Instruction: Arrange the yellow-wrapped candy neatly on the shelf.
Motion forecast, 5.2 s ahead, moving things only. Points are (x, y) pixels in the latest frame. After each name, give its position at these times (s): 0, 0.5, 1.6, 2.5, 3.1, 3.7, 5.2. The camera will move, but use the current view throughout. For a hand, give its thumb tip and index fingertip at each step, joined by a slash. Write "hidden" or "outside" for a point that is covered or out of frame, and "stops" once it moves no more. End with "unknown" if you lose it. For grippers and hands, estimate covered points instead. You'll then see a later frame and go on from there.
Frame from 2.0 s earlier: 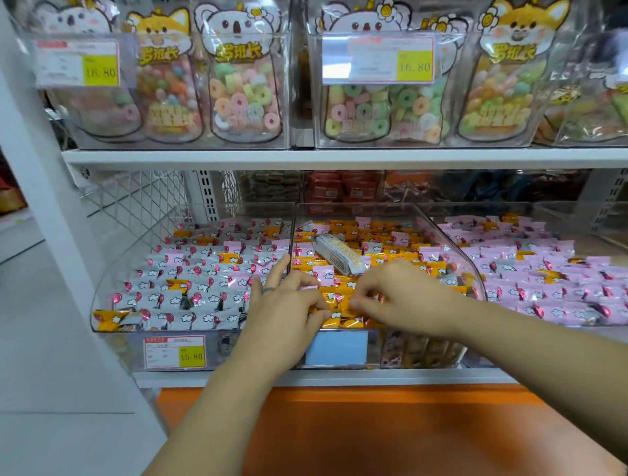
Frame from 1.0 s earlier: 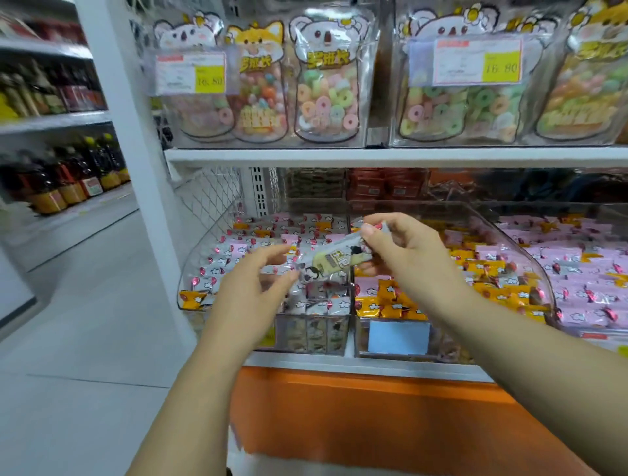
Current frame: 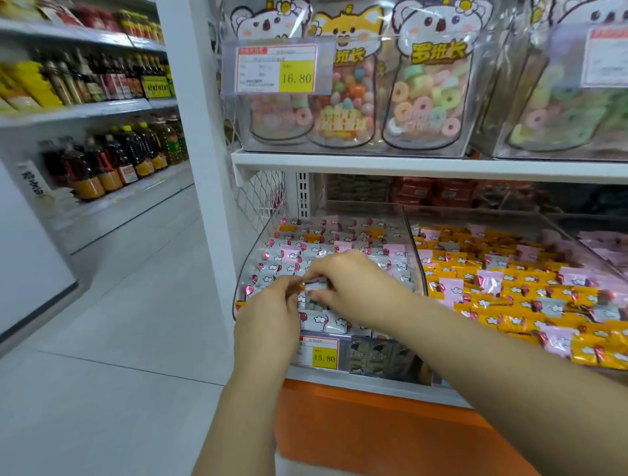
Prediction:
yellow-wrapped candy bar: (239, 306) (239, 306) (247, 305) (410, 279) (621, 290) outside (584, 317)
pink-wrapped candy bar: (557, 340) (557, 340) (557, 340) (557, 340) (557, 340) (557, 340) (519, 344)
left hand: (289, 289)/(300, 269) (290, 295)/(304, 279) (241, 305)/(234, 300) (394, 295)/(385, 260) (534, 314)/(539, 272) (569, 325)/(553, 329) (562, 345)/(553, 333)
right hand: (307, 287)/(303, 273) (312, 299)/(325, 316) (250, 295)/(251, 294) (432, 291)/(443, 251) outside outside (582, 316)/(611, 303)

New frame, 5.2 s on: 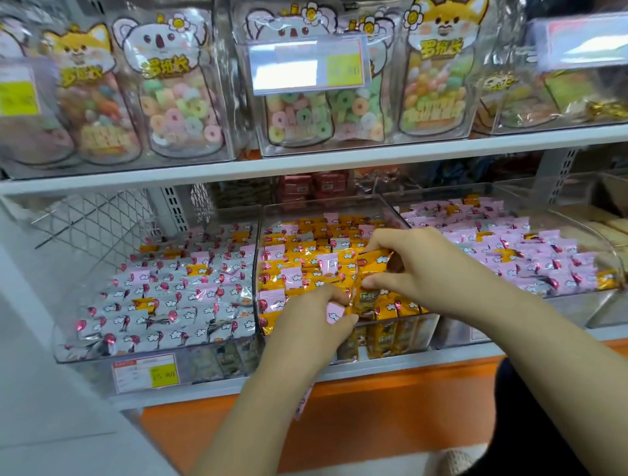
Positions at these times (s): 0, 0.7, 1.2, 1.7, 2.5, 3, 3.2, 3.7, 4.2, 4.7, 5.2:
yellow-wrapped candy bar: (370, 280) (370, 281) (364, 311) hidden hidden hidden hidden hidden hidden hidden hidden
pink-wrapped candy bar: (333, 314) (312, 393) (315, 386) (312, 409) (431, 318) (517, 252) (593, 238) outside outside outside (606, 249)
white-wrapped candy bar: (535, 287) (535, 287) (535, 287) hidden hidden hidden hidden hidden hidden (443, 233) (450, 235)
left hand: (358, 307)/(354, 298) (352, 286)/(346, 276) (328, 282)/(347, 277) (353, 291)/(352, 283) unknown
right hand: (355, 280)/(367, 265) (355, 286)/(358, 263) (352, 318)/(344, 293) (378, 371)/(365, 329) (385, 327)/(381, 297) (516, 275)/(528, 244) (588, 253)/(618, 234) outside outside (617, 260)/outside (611, 252)/outside

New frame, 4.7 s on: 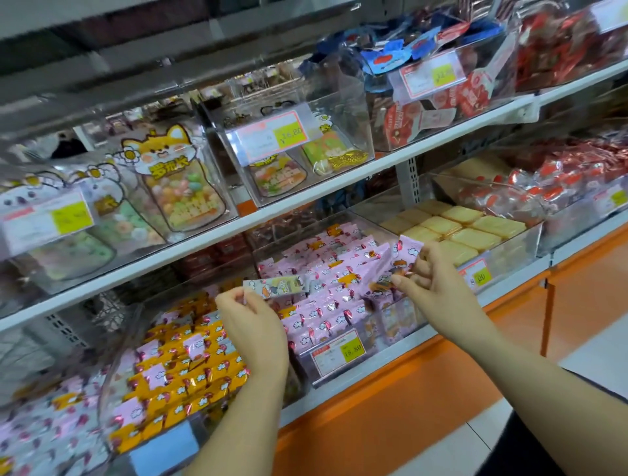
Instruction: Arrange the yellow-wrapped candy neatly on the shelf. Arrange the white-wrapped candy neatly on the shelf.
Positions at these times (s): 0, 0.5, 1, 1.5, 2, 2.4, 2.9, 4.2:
pink-wrapped candy bar: (392, 263) (380, 267) (380, 263) (359, 289) hidden hidden hidden hidden
white-wrapped candy bar: (275, 287) (280, 287) (286, 286) (292, 286) (292, 286) (292, 286) hidden (124, 386)
left hand: (243, 289)/(246, 290) (309, 302)/(321, 293) (344, 298)/(353, 307) (341, 298)/(342, 310) (343, 300)/(343, 310) (344, 301)/(343, 307) (314, 298)/(314, 286) (94, 391)/(83, 379)
right hand: (388, 274)/(404, 257) (382, 269)/(393, 248) (371, 262)/(392, 258) (349, 289)/(358, 260) (371, 329)/(359, 281) (383, 332)/(362, 295) (378, 357)/(364, 322) (151, 391)/(141, 361)

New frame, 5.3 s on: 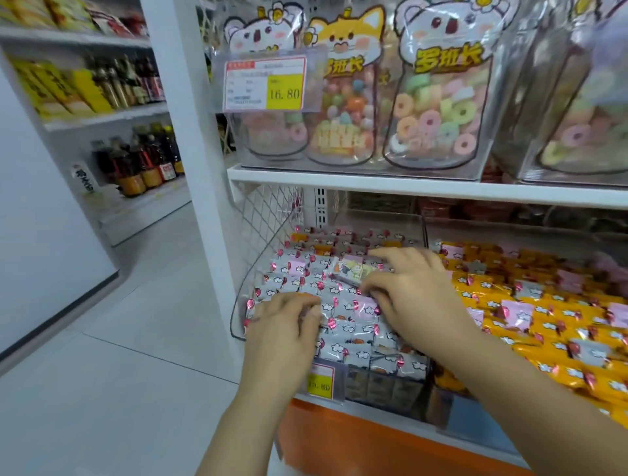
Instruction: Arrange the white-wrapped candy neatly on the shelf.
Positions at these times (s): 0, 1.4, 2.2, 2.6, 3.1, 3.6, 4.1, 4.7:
white-wrapped candy bar: (355, 270) (332, 265) (348, 257) (358, 283) (356, 280) (362, 288) (371, 290) hidden
pink-wrapped candy bar: (365, 307) (329, 288) (314, 276) (278, 291) stops
left hand: (314, 305)/(319, 296) (328, 297)/(318, 259) (310, 284)/(305, 254) (357, 283)/(342, 251) (352, 275)/(347, 242) (355, 279)/(353, 246) (362, 298)/(368, 261) (368, 307)/(377, 293)
right hand: (374, 304)/(364, 297) (348, 271)/(343, 276) (359, 269)/(356, 240) (354, 309)/(365, 280) (383, 304)/(378, 298) (394, 304)/(390, 315) (381, 304)/(377, 281) (403, 316)/(406, 267)

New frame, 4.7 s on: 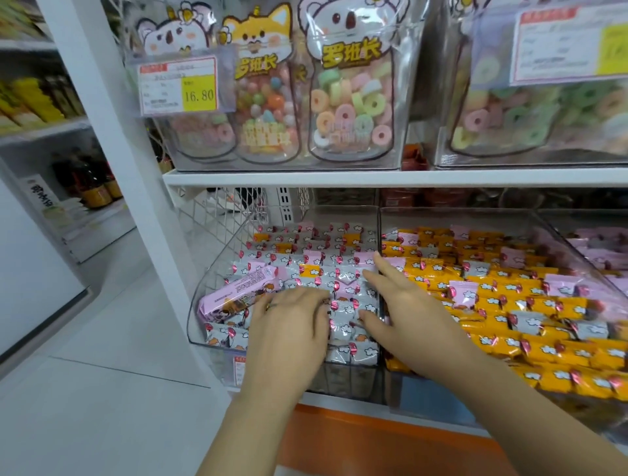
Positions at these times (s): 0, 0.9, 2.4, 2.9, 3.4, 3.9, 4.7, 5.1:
pink-wrapped candy bar: (238, 292) (444, 312) outside outside hidden hidden hidden hidden
yellow-wrapped candy bar: hidden hidden outside outside (587, 314) (559, 316) (390, 293) (378, 288)
left hand: (320, 300)/(331, 286) (437, 328)/(437, 281) outside outside (540, 271)/(549, 272) (506, 279)/(517, 279) (337, 269)/(351, 271) (328, 260)/(343, 264)
right hand: (354, 305)/(356, 257) (454, 319)/(470, 256) outside outside outside outside (423, 311)/(411, 290) (396, 310)/(405, 315)

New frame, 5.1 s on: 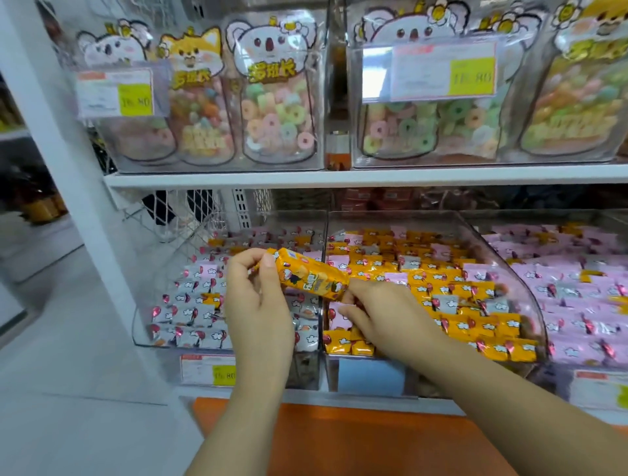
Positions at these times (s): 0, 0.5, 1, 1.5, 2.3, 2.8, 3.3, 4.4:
yellow-wrapped candy bar: (309, 275) (297, 271) (339, 291) (341, 313) hidden hidden hidden hidden
pink-wrapped candy bar: (339, 315) (381, 256) (423, 283) (422, 266) (416, 286) (432, 280) (600, 272) outside
yellow-wrapped candy bar: (626, 304) (626, 304) (626, 304) (626, 304) (626, 304) (626, 304) hidden outside
left hand: (264, 252)/(276, 254) (254, 252)/(268, 252) (321, 265)/(331, 260) (338, 267)/(342, 269) (349, 306)/(353, 283) (417, 279)/(423, 264) (558, 289)/(567, 286) outside/(621, 288)
right hand: (333, 299)/(342, 303) (413, 233)/(409, 242) (403, 299)/(407, 289) (366, 298)/(362, 307) (387, 289)/(381, 271) (430, 300)/(430, 274) (618, 294)/outside outside

